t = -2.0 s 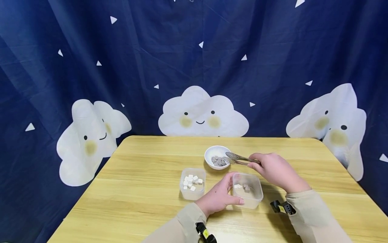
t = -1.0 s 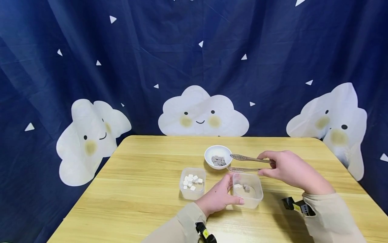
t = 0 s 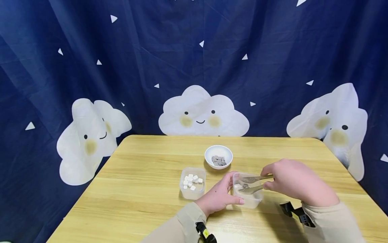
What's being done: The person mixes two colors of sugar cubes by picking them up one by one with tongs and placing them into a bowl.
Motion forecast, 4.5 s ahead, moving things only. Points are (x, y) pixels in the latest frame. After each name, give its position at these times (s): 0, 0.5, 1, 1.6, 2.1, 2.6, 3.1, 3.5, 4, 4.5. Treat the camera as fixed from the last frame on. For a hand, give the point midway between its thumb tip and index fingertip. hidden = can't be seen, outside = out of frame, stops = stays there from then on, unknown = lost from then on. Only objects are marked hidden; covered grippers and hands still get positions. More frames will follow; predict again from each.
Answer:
metal tongs: (257, 182) (255, 185) (255, 182) (254, 181) (256, 177) (256, 167) (245, 160) (245, 158) (246, 158) (256, 164)
gray-brown sugar cube: (245, 186) hidden hidden hidden (241, 180) (238, 168) (228, 159) (229, 157) hidden hidden
right hand: (263, 186) (259, 188) (260, 186) (260, 184) (262, 179) (262, 170) (250, 163) (249, 162) (250, 162) (261, 166)

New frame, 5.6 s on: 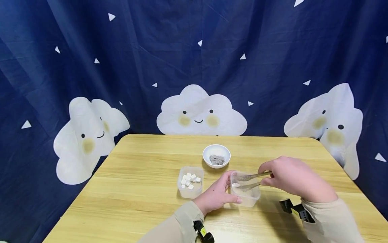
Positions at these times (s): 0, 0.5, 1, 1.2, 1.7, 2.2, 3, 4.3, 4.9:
metal tongs: (255, 180) (254, 182) (254, 181) (254, 181) (255, 178) (250, 166) (240, 158) (246, 154) (233, 158)
gray-brown sugar cube: hidden hidden hidden hidden (243, 182) (232, 168) (225, 158) hidden hidden
left hand: (240, 187) (240, 187) (240, 187) (240, 187) (240, 187) (239, 186) (240, 188) (225, 177) (188, 168)
right hand: (259, 182) (259, 184) (258, 185) (259, 185) (259, 182) (256, 170) (245, 161) (252, 161) (242, 161)

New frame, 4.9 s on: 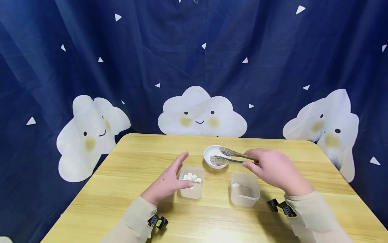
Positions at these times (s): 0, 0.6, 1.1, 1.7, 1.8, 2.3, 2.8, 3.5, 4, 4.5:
metal tongs: (235, 158) (213, 169) (204, 173) (200, 176) (199, 176) (199, 176) (199, 177) (201, 175) (209, 163) (223, 154)
white sugar cube: hidden hidden hidden hidden hidden hidden hidden (188, 178) (195, 166) (210, 156)
left hand: (190, 168) (186, 176) (189, 180) stops
right hand: (243, 161) (220, 173) (210, 177) (205, 181) (205, 181) (204, 182) (205, 182) (205, 179) (217, 169) (230, 159)

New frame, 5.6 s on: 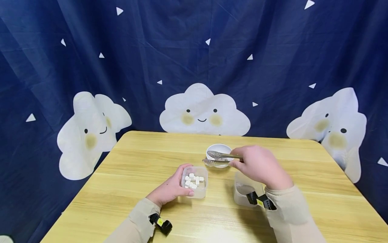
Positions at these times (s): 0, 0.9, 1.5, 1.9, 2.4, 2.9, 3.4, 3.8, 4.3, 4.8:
metal tongs: (223, 158) (206, 174) (206, 174) (205, 173) (211, 163) (226, 154) (231, 154) stops
white sugar cube: hidden hidden hidden (192, 175) (197, 165) (211, 154) (217, 155) hidden hidden hidden
right hand: (230, 162) (211, 178) (209, 178) (210, 177) (220, 168) (233, 160) (238, 158) stops

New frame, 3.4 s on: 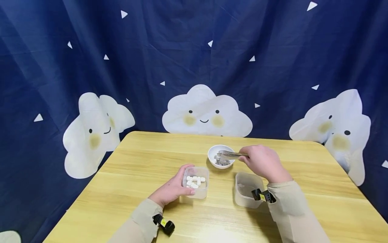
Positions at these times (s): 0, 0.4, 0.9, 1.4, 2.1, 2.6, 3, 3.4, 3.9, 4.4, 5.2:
metal tongs: (232, 155) (232, 157) (233, 158) (232, 158) (233, 158) (230, 160) (231, 161) (228, 160) (231, 153) (235, 150) (211, 175)
right hand: (239, 159) (239, 161) (239, 162) (238, 160) (238, 163) (237, 168) (234, 169) (232, 168) (236, 159) (240, 155) (218, 178)

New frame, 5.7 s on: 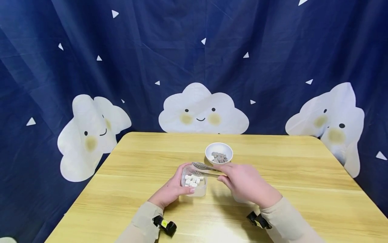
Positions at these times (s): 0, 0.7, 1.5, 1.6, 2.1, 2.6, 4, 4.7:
metal tongs: (208, 170) (227, 155) (225, 158) (224, 157) (224, 158) (225, 157) (203, 176) (207, 171)
right hand: (215, 173) (233, 161) (230, 164) (230, 164) (227, 164) (230, 164) (209, 179) (214, 176)

